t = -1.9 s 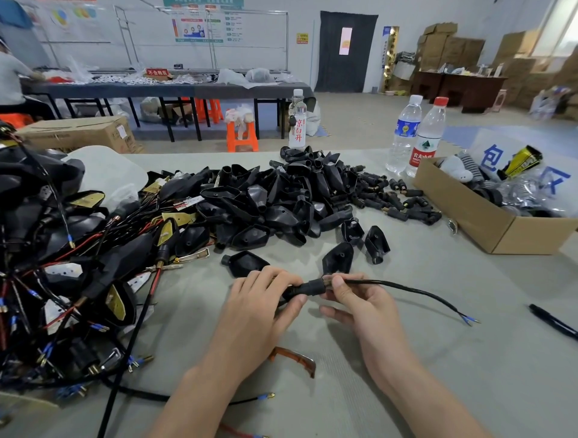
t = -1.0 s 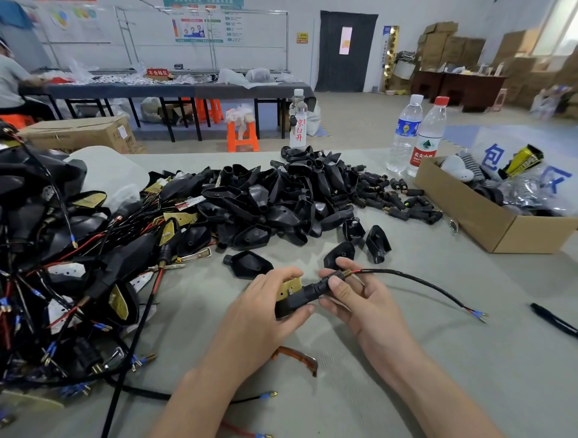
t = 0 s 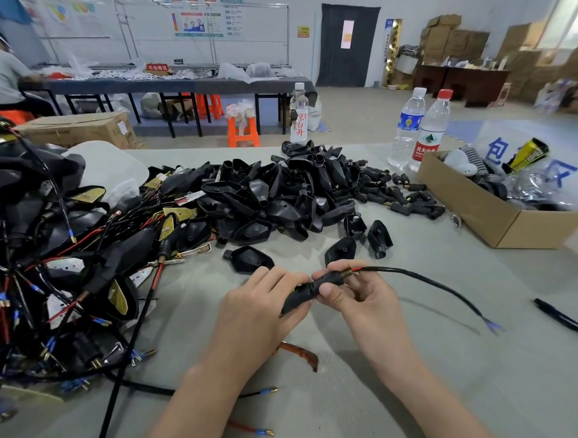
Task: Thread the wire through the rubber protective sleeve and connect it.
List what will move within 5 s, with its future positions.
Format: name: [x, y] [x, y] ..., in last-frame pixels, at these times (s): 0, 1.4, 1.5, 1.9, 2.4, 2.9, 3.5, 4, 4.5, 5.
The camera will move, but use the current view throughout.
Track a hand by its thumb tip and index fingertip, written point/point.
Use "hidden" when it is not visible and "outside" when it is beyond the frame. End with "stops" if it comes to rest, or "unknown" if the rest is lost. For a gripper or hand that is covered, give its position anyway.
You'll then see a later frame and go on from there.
black mirror housing with LED board, sleeve and wire: [303, 293] [305, 285] [305, 285] [304, 280] [306, 270] [305, 273] [304, 276] [304, 279] [306, 280] [318, 272]
left hand: [308, 295]/[303, 283] [315, 295]/[302, 270] [314, 295]/[300, 269] [312, 291]/[296, 267] [302, 282]/[296, 257] [302, 282]/[301, 261] [299, 286]/[300, 260] [296, 289]/[298, 270] [296, 290]/[301, 271] [294, 278]/[295, 269]
right hand: [322, 288]/[327, 271] [328, 282]/[338, 267] [328, 283]/[338, 267] [334, 272]/[322, 254] [345, 275]/[337, 251] [341, 275]/[332, 253] [335, 278]/[325, 256] [332, 280]/[322, 260] [323, 279]/[315, 265] [347, 259]/[339, 265]

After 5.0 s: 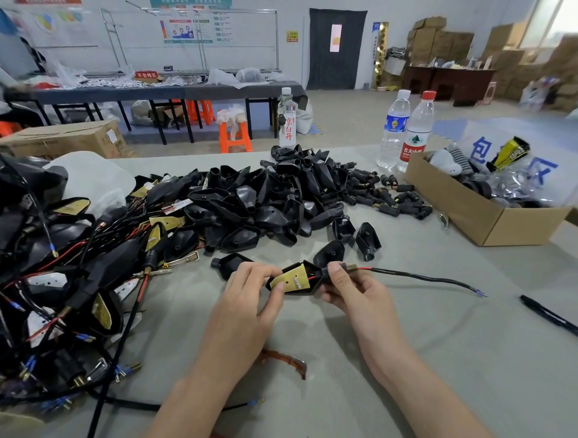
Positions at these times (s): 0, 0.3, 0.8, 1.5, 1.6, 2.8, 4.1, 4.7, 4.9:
black mirror housing with LED board, sleeve and wire: [305, 277] [304, 279] [302, 290] [301, 291] [301, 291] [302, 279] [300, 280] [291, 276] [287, 273]
left hand: [281, 284]/[282, 275] [279, 284]/[281, 279] [282, 287]/[285, 275] [287, 291]/[287, 279] [287, 290]/[287, 277] [265, 286]/[282, 282] [272, 281]/[276, 272] [269, 279]/[276, 263] [265, 277]/[272, 261]
right hand: [333, 263]/[326, 270] [330, 264]/[323, 272] [322, 269]/[316, 281] [320, 271]/[314, 283] [321, 270]/[316, 281] [335, 265]/[326, 264] [331, 271]/[318, 263] [338, 257]/[314, 261] [365, 256]/[337, 259]

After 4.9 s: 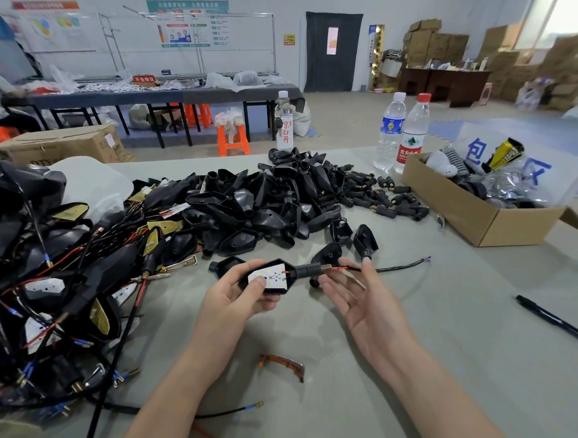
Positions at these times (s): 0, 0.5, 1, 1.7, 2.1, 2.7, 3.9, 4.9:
black mirror housing with LED board, sleeve and wire: [284, 275] [284, 277] [286, 279] [283, 276] [285, 278] [285, 277] [269, 276] outside
left hand: [262, 280]/[270, 264] [261, 280]/[268, 264] [263, 281]/[269, 264] [260, 279]/[268, 264] [263, 280]/[269, 263] [262, 279]/[268, 264] [244, 275]/[252, 273] outside
right hand: [362, 258]/[334, 261] [355, 261]/[336, 259] [341, 264]/[322, 263] [346, 263]/[332, 261] [334, 268]/[320, 263] [341, 265]/[327, 261] [339, 270]/[332, 260] outside

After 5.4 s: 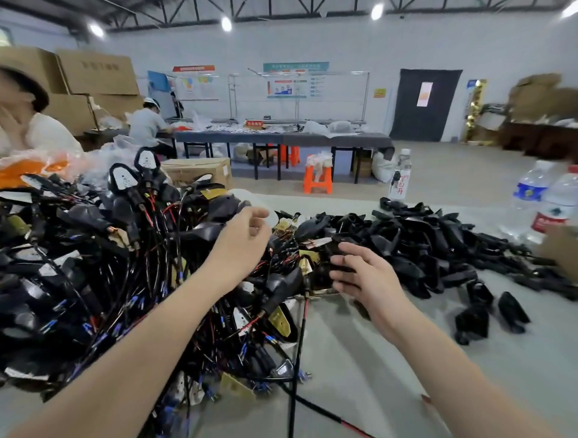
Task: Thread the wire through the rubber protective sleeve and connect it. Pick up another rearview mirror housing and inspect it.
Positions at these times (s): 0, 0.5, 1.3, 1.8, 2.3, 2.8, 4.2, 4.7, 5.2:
black plastic mirror housing shell: [382, 308] [380, 309] [403, 303] [410, 310] [426, 308] [463, 336] [510, 363] [507, 358] [507, 346]
red and black wire with LED board: hidden hidden hidden hidden [296, 192] [375, 254] [419, 316] [405, 310] [413, 313]
left hand: [266, 220]/[270, 210] [314, 292]/[312, 287] [300, 245]/[301, 246] [294, 237]/[282, 242] [302, 169]/[298, 174] [353, 244]/[365, 241] [440, 318]/[436, 319] [420, 310]/[420, 309] [433, 314]/[432, 323]
right hand: [346, 259]/[336, 247] [386, 308]/[386, 293] [409, 301]/[412, 287] [416, 297]/[418, 283] [427, 292]/[421, 281] [453, 305]/[439, 292] [491, 319]/[465, 319] [494, 318]/[471, 315] [500, 315]/[483, 304]

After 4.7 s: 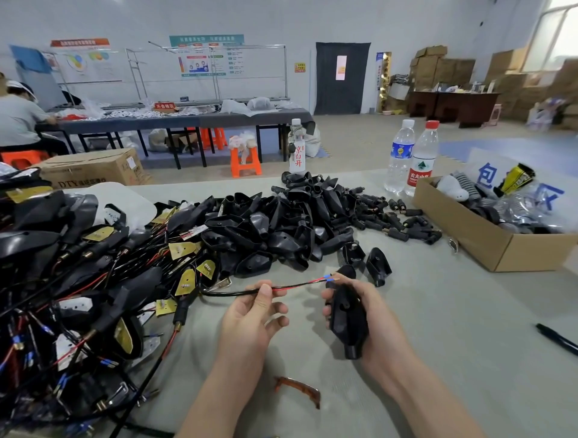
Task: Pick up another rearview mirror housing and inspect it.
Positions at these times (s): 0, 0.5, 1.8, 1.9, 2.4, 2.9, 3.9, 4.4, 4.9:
black plastic mirror housing shell: [348, 318] [349, 305] [329, 321] [328, 322] [329, 330] [326, 328] [363, 293] [389, 291] [402, 288]
red and black wire with LED board: [257, 291] [265, 293] [271, 294] [270, 294] [287, 297] [301, 288] [362, 290] [385, 300] [395, 302]
left hand: [269, 288]/[275, 286] [281, 290]/[288, 297] [291, 295]/[298, 301] [291, 295]/[299, 299] [313, 307]/[318, 318] [324, 315]/[317, 305] [346, 343]/[343, 343] [341, 346]/[336, 347] [332, 340]/[325, 341]
right hand: [342, 279]/[322, 281] [347, 275]/[335, 267] [314, 292]/[304, 279] [313, 294]/[302, 279] [309, 294]/[298, 283] [305, 294]/[298, 281] [365, 261]/[349, 255] [393, 256]/[379, 252] [410, 254]/[394, 248]

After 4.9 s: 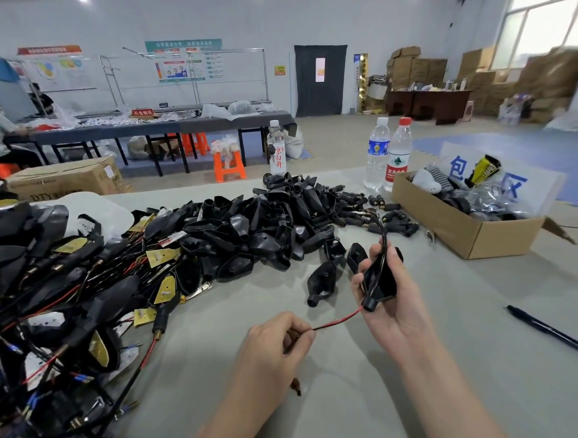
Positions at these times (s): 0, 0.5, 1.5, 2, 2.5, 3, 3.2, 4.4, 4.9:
black plastic mirror housing shell: [378, 280] [379, 282] [397, 278] [415, 278] [413, 278] [411, 283] stops
red and black wire with LED board: [372, 294] [371, 296] [369, 301] [370, 303] [361, 302] [357, 306] [357, 308] [352, 305] [351, 308]
left hand: [313, 335]/[307, 337] [315, 339]/[306, 336] [313, 338]/[304, 345] [297, 328]/[290, 339] [276, 317]/[271, 330] [269, 314]/[268, 326] [269, 314]/[268, 326] [258, 311]/[256, 323] [252, 308]/[252, 320]
right hand: [385, 245]/[370, 241] [376, 253]/[373, 250] [391, 259]/[390, 245] [426, 245]/[419, 242] [444, 256]/[413, 250] [420, 258]/[411, 249] [416, 259]/[415, 249] [419, 247]/[421, 254] [413, 258]/[414, 252]

